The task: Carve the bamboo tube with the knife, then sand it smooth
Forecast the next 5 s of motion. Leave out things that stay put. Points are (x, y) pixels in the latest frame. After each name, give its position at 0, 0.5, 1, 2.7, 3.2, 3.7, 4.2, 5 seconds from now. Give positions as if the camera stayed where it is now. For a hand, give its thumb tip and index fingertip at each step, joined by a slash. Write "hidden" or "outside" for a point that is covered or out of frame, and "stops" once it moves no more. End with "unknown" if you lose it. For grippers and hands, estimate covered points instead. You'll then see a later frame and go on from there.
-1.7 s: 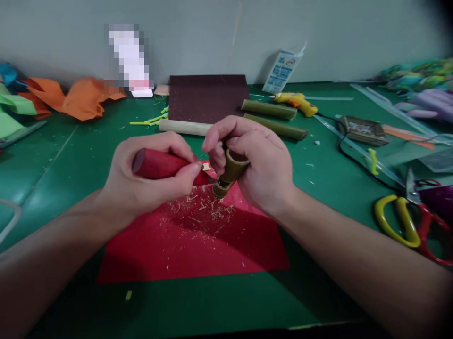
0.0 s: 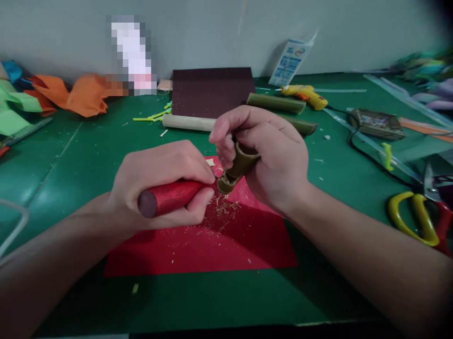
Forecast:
red-handled carving knife: (180, 193) (184, 151) (177, 187) hidden (213, 229) (211, 226) (212, 227) (205, 226)
left hand: (209, 190)/(223, 185) (210, 151)/(204, 152) (211, 190)/(215, 180) unknown
right hand: (240, 139)/(222, 137) (238, 138)/(225, 138) (239, 139)/(226, 135) (239, 139)/(227, 136) (238, 140)/(233, 138) (241, 143)/(243, 145) (240, 139)/(247, 145) (239, 127)/(249, 144)

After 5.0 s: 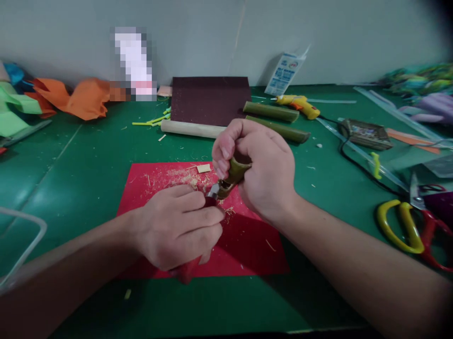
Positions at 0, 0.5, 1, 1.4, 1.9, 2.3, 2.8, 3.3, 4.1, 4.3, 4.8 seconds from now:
red-handled carving knife: (198, 231) (188, 211) (186, 216) (186, 207) (188, 218) (191, 222) (198, 220) (203, 213) (177, 174) (178, 173) (181, 177)
notched green bamboo tube: (234, 173) (231, 172) (231, 171) (231, 171) (232, 170) (232, 170) (232, 167) (233, 163) (235, 168) stops
left hand: (212, 237)/(215, 230) (195, 231)/(201, 227) (198, 235)/(204, 230) (192, 226)/(198, 223) (196, 230)/(204, 227) (205, 232)/(210, 228) (211, 226)/(211, 226) (213, 223)/(216, 221) (191, 165)/(195, 168) (186, 159)/(190, 165) (187, 162)/(194, 166)

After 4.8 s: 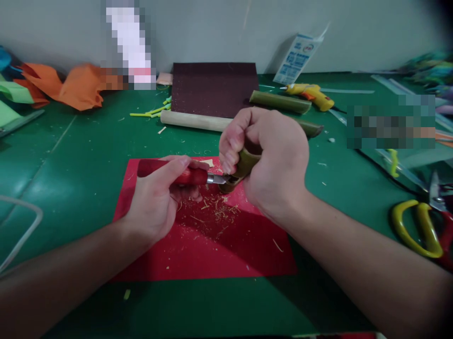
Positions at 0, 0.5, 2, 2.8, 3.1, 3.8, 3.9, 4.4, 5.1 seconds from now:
red-handled carving knife: (181, 174) (180, 170) (179, 201) (180, 204) (183, 208) (188, 215) (189, 213) (192, 208) (189, 203)
notched green bamboo tube: (242, 166) (243, 166) (242, 163) (257, 151) (251, 157) (243, 166) (245, 161) (243, 162) (248, 162)
left hand: (188, 158)/(195, 162) (169, 144)/(195, 160) (189, 211)/(205, 191) (182, 203)/(207, 192) (190, 211)/(209, 193) (203, 216)/(216, 194) (204, 215)/(216, 193) (208, 213)/(215, 189) (199, 207)/(210, 182)
right hand: (239, 123)/(244, 148) (238, 126)/(244, 148) (238, 138)/(239, 147) (243, 112)/(256, 160) (243, 98)/(247, 159) (242, 99)/(246, 155) (244, 100)/(247, 156) (251, 104)/(253, 152) (258, 106)/(251, 152)

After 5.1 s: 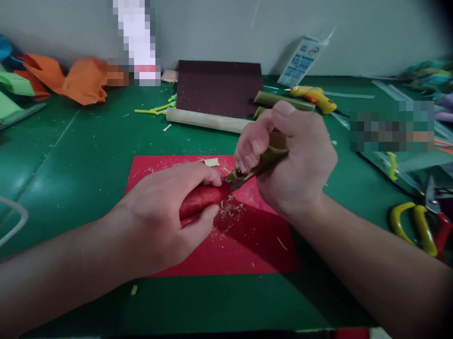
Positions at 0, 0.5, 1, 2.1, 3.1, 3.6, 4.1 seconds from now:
red-handled carving knife: (200, 200) (202, 184) (205, 176) (187, 195) (194, 196) (186, 204) (197, 215)
notched green bamboo tube: (263, 160) (258, 162) (257, 161) (253, 162) (265, 165) (266, 175) (260, 176)
left hand: (209, 204)/(221, 180) (218, 191)/(226, 164) (205, 162)/(221, 163) (207, 180)/(225, 191) unknown
right hand: (276, 106)/(268, 151) (263, 132)/(261, 144) (263, 133)/(262, 145) (261, 131)/(246, 142) (284, 131)/(265, 113) (278, 151)/(276, 156) (272, 153)/(276, 160)

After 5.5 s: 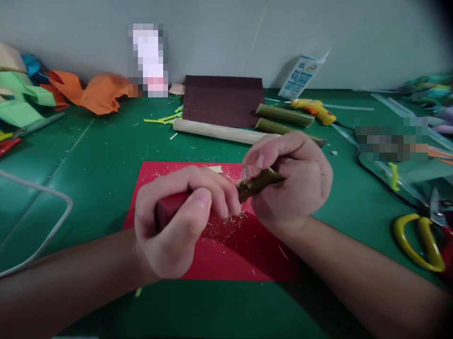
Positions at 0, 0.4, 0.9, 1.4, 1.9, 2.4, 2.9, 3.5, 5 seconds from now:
red-handled carving knife: (188, 202) (207, 223) (223, 260) (218, 253) (213, 246) (227, 232) (197, 196) (199, 207) (215, 261)
left hand: (211, 191)/(235, 224) (232, 218)/(249, 238) (235, 244)/(245, 265) unknown
right hand: (270, 158)/(267, 170) (265, 161)/(265, 168) (267, 157)/(266, 173) (257, 154)/(262, 172) (260, 162)/(263, 170) (259, 168)/(264, 171) (258, 167)/(263, 170) (261, 160)/(260, 168) (255, 164)/(259, 172)

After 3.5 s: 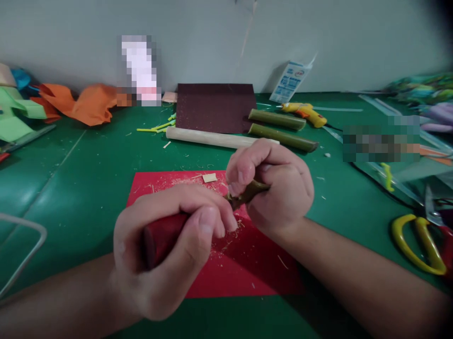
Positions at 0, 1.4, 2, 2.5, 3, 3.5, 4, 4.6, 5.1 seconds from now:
red-handled carving knife: (184, 229) (203, 288) (195, 259) (214, 279) (217, 295) (181, 200) (197, 205) (203, 203) (202, 202)
notched green bamboo tube: (248, 192) (246, 194) (248, 194) (248, 195) (246, 193) (254, 184) (257, 192) (278, 205) (277, 194)
left hand: (206, 210)/(223, 238) (224, 258)/(238, 294) (228, 247)/(248, 263) (253, 263)/(241, 282) (238, 278)/(236, 295) (174, 180)/(191, 187) (198, 190)/(207, 196) (205, 167)/(204, 186) (198, 174)/(204, 188)
right hand: (251, 171)/(248, 182) (244, 175)/(247, 186) (246, 180)/(247, 186) (246, 175)/(247, 187) (244, 177)/(247, 186) (275, 131)/(282, 147) (270, 142)/(280, 158) (269, 178)/(288, 211) (280, 167)/(295, 184)

